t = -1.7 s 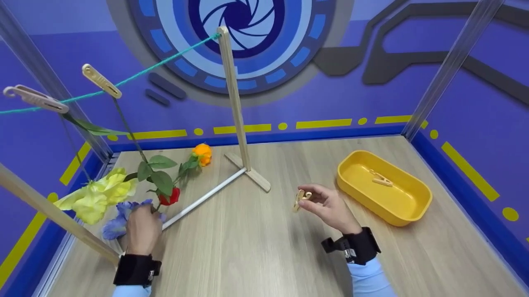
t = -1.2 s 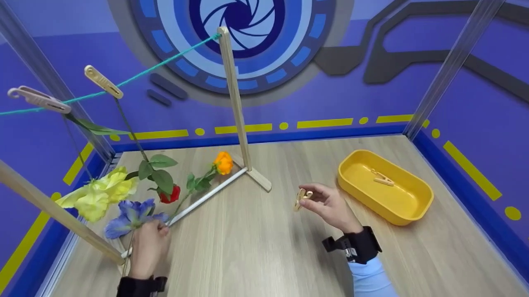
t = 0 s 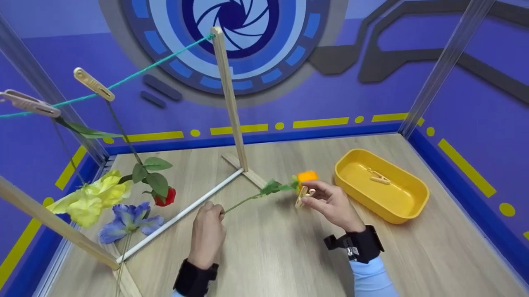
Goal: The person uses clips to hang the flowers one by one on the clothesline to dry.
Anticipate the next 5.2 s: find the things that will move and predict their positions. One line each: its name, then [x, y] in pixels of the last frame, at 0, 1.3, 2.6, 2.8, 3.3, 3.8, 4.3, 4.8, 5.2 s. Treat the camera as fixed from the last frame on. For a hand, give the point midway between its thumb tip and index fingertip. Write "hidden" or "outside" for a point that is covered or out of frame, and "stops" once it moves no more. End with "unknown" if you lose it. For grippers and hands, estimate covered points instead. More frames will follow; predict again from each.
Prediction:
orange rose with leafy stem: [271, 190] [305, 217] [302, 217] [302, 220] [283, 233] [262, 221] [240, 211] [206, 196] [196, 185]
beige clothespin: [303, 196] [307, 194] [304, 195] [304, 195] [303, 196] [301, 196] [294, 192] [271, 154] [248, 121]
left hand: [226, 220] [256, 225] [273, 226] [270, 223] [260, 202] [239, 194] [217, 181] [205, 164] [197, 150]
right hand: [306, 195] [308, 195] [305, 196] [305, 196] [304, 196] [303, 197] [295, 191] [271, 156] [247, 125]

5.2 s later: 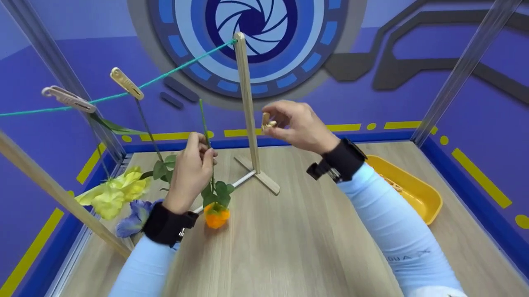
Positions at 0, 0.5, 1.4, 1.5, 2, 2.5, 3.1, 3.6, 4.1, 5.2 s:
orange rose with leafy stem: [213, 183] [205, 172] [193, 166] [192, 167] [190, 167] [191, 167] [194, 166] [196, 164] [198, 163] [191, 159]
beige clothespin: [267, 123] [223, 73] [168, 56] [164, 55] [167, 67] [166, 69] stops
left hand: [215, 149] [202, 134] [187, 126] [187, 126] [184, 122] [182, 122] [185, 121] [185, 124] [186, 128] [239, 194]
right hand: [266, 127] [221, 73] [167, 57] [167, 56] [170, 66] [165, 70] [164, 66] [210, 88] [277, 132] [343, 194]

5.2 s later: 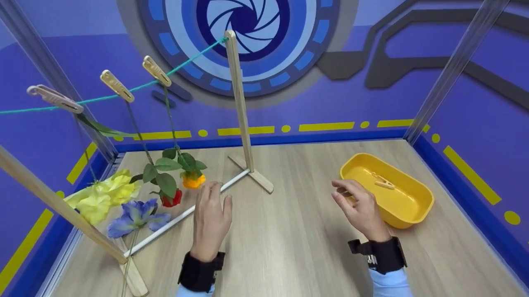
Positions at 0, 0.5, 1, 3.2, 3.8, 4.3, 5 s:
beige clothespin: [384, 181] [384, 181] [384, 181] hidden [374, 166] [342, 164] [296, 206]
left hand: [231, 193] [262, 203] [295, 209] [326, 199] [304, 201] [285, 203] [289, 221]
right hand: [335, 192] [345, 192] [359, 187] unknown

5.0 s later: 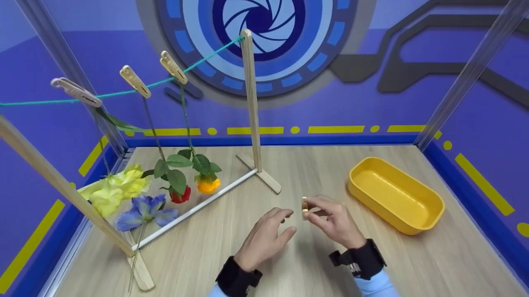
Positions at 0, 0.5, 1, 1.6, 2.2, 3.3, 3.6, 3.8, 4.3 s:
beige clothespin: [305, 208] [294, 213] [290, 220] [292, 219] [292, 217] [310, 206] stops
left hand: [297, 222] [295, 232] [287, 232] [286, 228] [284, 228] [182, 213] [165, 219] [162, 224] [163, 230]
right hand: [305, 210] [297, 218] [297, 218] [294, 218] [296, 216] [312, 207] stops

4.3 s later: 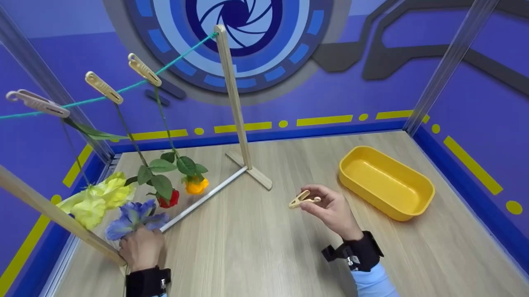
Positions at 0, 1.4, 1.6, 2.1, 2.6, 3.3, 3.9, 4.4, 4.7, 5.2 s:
blue iris with thin stem: [136, 220] [194, 197] [199, 199] [207, 217] [240, 211] [283, 216] [294, 220] stops
beige clothespin: [303, 200] [304, 199] [304, 199] [305, 198] [307, 197] [311, 195] stops
left hand: [154, 236] [206, 216] [216, 219] [229, 235] [252, 235] [277, 234] [283, 227] [279, 221] [279, 218] [271, 223]
right hand: [304, 201] [305, 200] [306, 199] [306, 199] [308, 198] [313, 197] stops

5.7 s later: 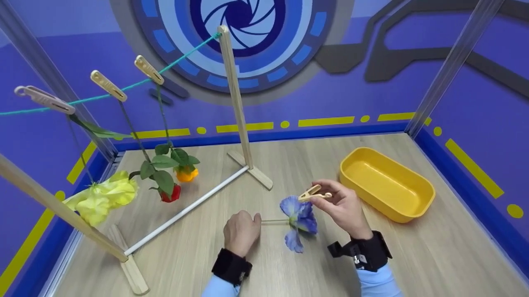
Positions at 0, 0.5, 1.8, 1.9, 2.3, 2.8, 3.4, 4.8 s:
blue iris with thin stem: [295, 220] [295, 221] [267, 235] [264, 231] [241, 210] [236, 188] [228, 159] [213, 143]
beige clothespin: [313, 194] [313, 194] [310, 194] [308, 195] [299, 186] [282, 146] [239, 80] [182, 43]
left hand: [257, 224] [253, 223] [250, 195] [248, 191] [238, 175] [231, 152] [215, 121] [195, 98]
right hand: [315, 196] [315, 196] [311, 197] [309, 197] [299, 188] [282, 149] [237, 86] [184, 46]

